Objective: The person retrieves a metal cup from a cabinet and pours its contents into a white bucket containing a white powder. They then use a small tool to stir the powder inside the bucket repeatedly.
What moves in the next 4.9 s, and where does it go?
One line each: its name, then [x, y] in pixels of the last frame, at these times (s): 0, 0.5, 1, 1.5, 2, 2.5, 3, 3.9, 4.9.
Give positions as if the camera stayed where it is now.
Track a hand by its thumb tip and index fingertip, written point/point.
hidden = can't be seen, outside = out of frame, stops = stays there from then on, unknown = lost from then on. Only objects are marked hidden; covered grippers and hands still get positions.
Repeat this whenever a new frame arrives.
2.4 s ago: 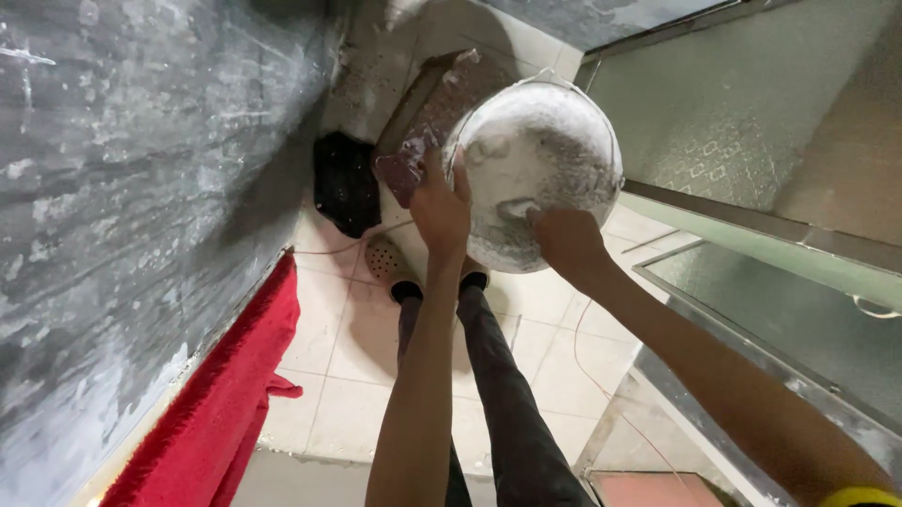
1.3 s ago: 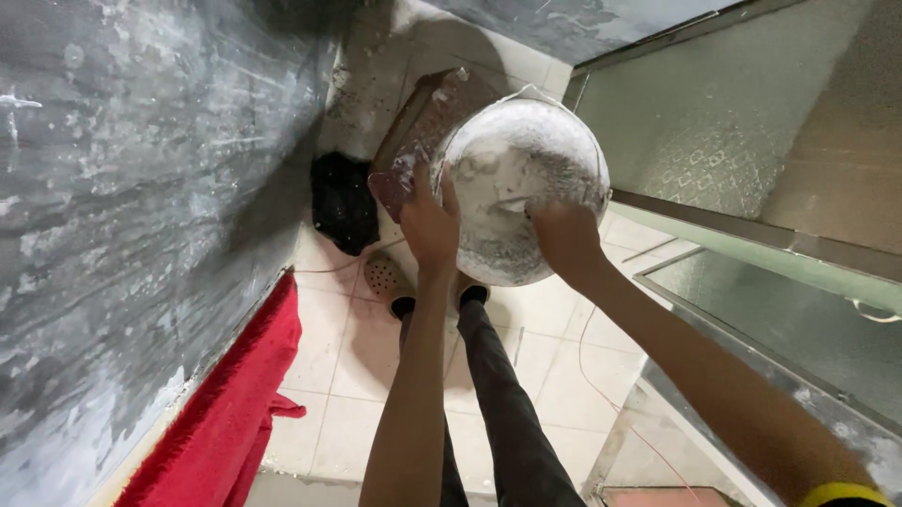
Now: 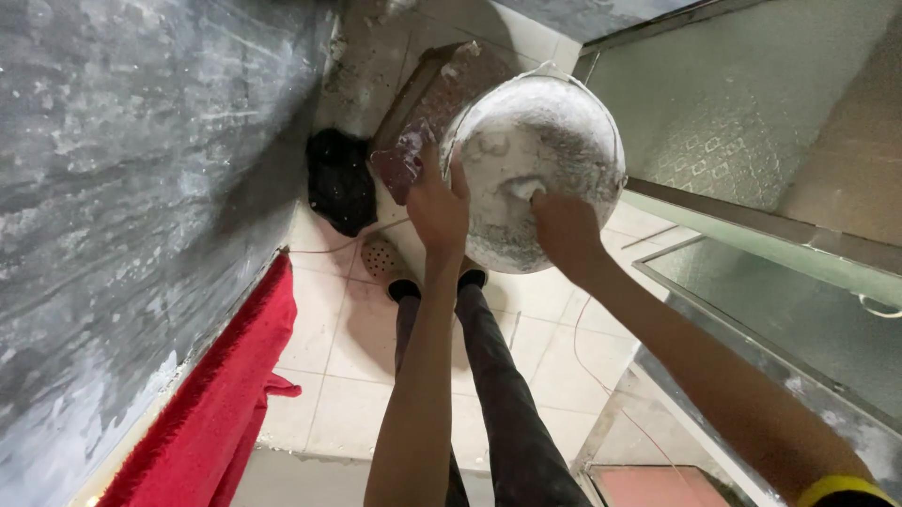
small putty knife with black handle: [531, 192] [515, 209] [519, 215] [523, 210] [516, 216] [535, 203] [529, 210] [531, 195] [534, 200]

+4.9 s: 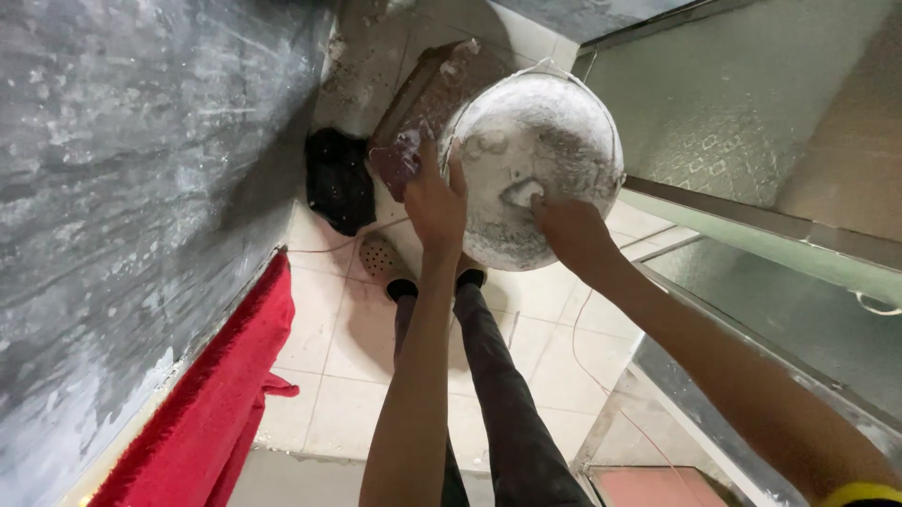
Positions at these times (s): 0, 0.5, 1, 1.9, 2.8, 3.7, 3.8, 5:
small putty knife with black handle: [531, 197] [525, 207] [538, 169] [519, 176] [536, 171] [535, 186] [539, 179] [538, 204]
right hand: [549, 210]/[542, 200] [543, 223]/[540, 216] [556, 192]/[551, 188] [538, 191]/[528, 179] [559, 185]/[550, 169] [558, 207]/[559, 209] [555, 209]/[552, 206] [550, 213]/[549, 212]

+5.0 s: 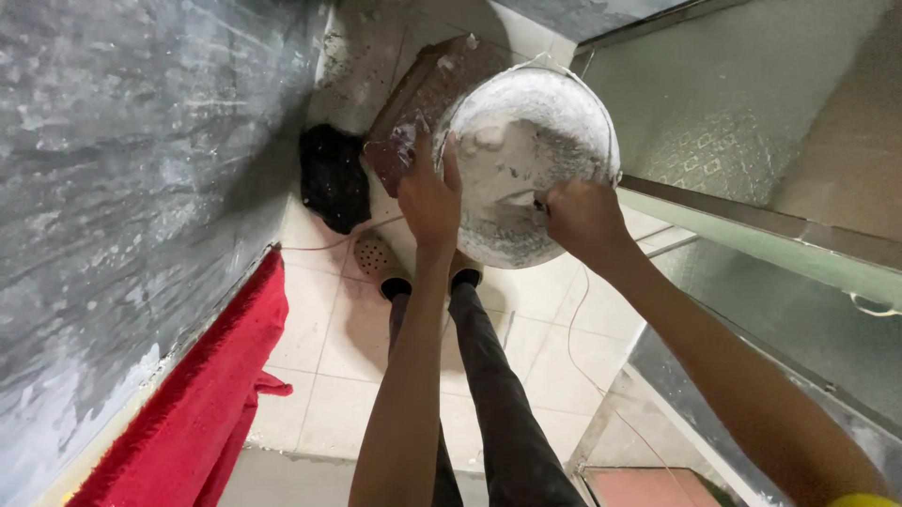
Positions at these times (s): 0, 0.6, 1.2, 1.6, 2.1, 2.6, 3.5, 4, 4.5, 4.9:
small putty knife with black handle: [531, 200] [516, 177] [510, 194] [514, 201] [519, 193] [531, 196] [521, 167] [517, 191] [522, 209] [515, 197]
right hand: [543, 209]/[542, 208] [532, 199]/[523, 191] [532, 205]/[524, 196] [529, 212]/[526, 205] [534, 205]/[525, 193] [557, 197]/[550, 196] [545, 181]/[545, 181] [532, 210]/[528, 203] [539, 226]/[533, 216] [530, 205]/[530, 204]

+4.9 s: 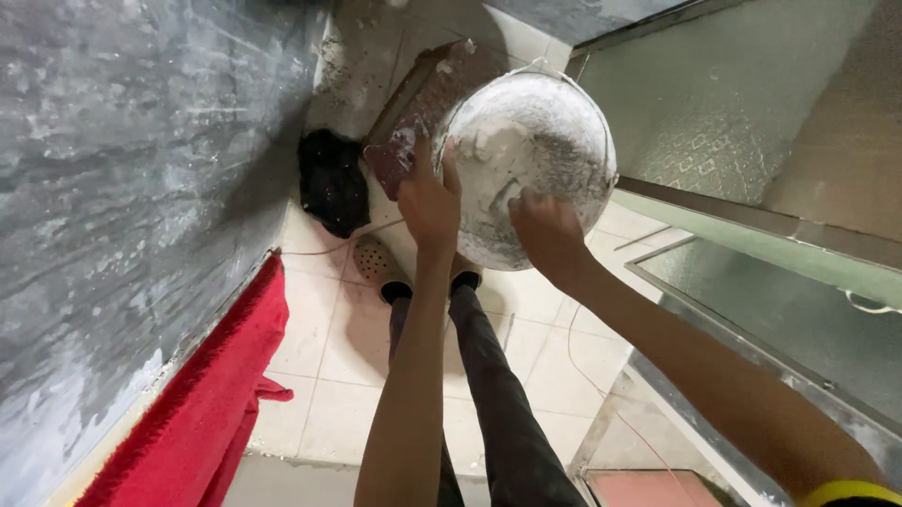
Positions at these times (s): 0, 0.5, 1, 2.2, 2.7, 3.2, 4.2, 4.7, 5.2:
small putty knife with black handle: [514, 201] [517, 206] [513, 208] [517, 212] [505, 214] [514, 209] [519, 168] [531, 178] [499, 166]
left hand: [447, 152]/[424, 130] [446, 151]/[422, 135] [450, 138]/[429, 120] [439, 160]/[414, 146] [440, 161]/[417, 146] [442, 165]/[417, 144] [443, 160]/[421, 147] stops
right hand: [530, 208]/[529, 208] [532, 221]/[529, 216] [528, 215]/[522, 209] [521, 224]/[527, 221] [529, 224]/[523, 213] [524, 218]/[534, 217] [538, 198]/[530, 177] [546, 204]/[537, 192] [505, 187]/[505, 174]

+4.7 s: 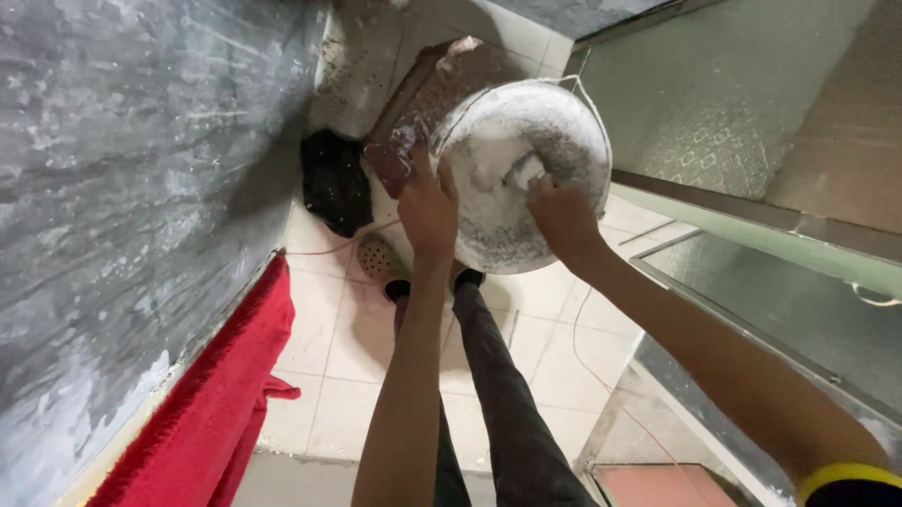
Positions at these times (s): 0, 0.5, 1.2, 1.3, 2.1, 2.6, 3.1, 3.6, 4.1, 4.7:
small putty knife with black handle: [531, 175] [498, 164] [522, 160] [509, 173] [507, 191] [510, 200] [488, 195] [487, 209] [489, 193] [500, 206]
left hand: [446, 157]/[424, 145] [444, 158]/[424, 147] [438, 160]/[420, 151] [441, 157]/[422, 153] [446, 164]/[428, 151] [439, 171]/[421, 167] [438, 169]/[431, 172] [439, 168]/[429, 166] [439, 166]/[432, 168] [437, 167]/[423, 164]
right hand: [546, 201]/[538, 189] [505, 185]/[505, 172] [529, 186]/[531, 171] [519, 194]/[520, 178] [512, 206]/[514, 193] [505, 206]/[508, 195] [492, 213]/[495, 196] [488, 229]/[491, 209] [497, 206]/[501, 212] [509, 214]/[506, 206]

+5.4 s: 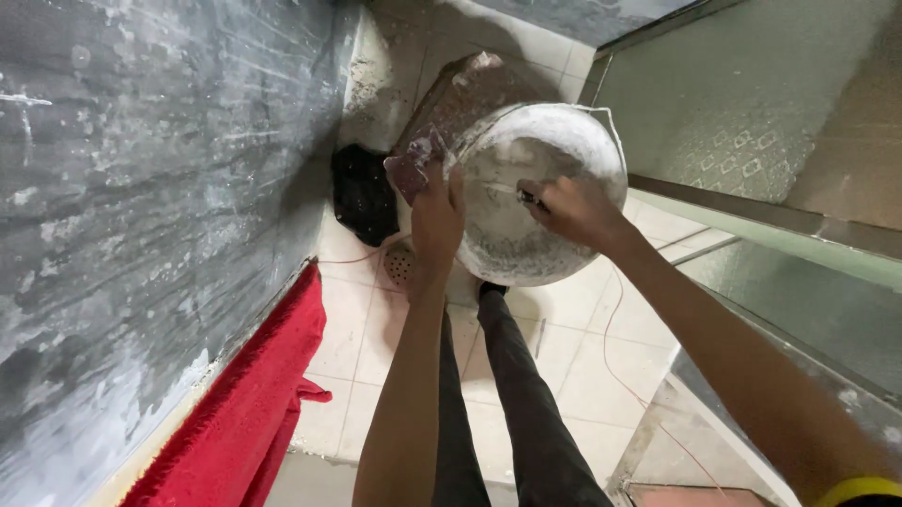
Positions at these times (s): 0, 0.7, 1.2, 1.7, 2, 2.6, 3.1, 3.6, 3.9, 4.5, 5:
white bucket: [537, 194] [532, 175] [533, 180] [528, 180] [532, 182] [533, 177] [531, 182] [528, 187] stops
small putty knife with black handle: [519, 194] [503, 206] [508, 206] [509, 214] [504, 201] [504, 205] [513, 204] [523, 213] [532, 181] [513, 219] [510, 209]
left hand: [459, 169]/[444, 156] [450, 165]/[439, 159] [454, 170]/[441, 165] [449, 173]/[436, 172] [454, 167]/[443, 170] [453, 164]/[443, 167] [453, 165]/[441, 165] [449, 177]/[433, 172] [436, 190]/[424, 189] [443, 177]/[436, 188] [444, 181]/[431, 182]
right hand: [531, 206]/[523, 189] [514, 216]/[519, 216] [509, 218]/[517, 216] [512, 219]/[522, 219] [501, 211]/[512, 214] [521, 226]/[520, 215] [528, 230]/[529, 220] [543, 223]/[541, 219] [546, 212]/[545, 201] [527, 237]/[531, 228] [529, 226]/[525, 212]

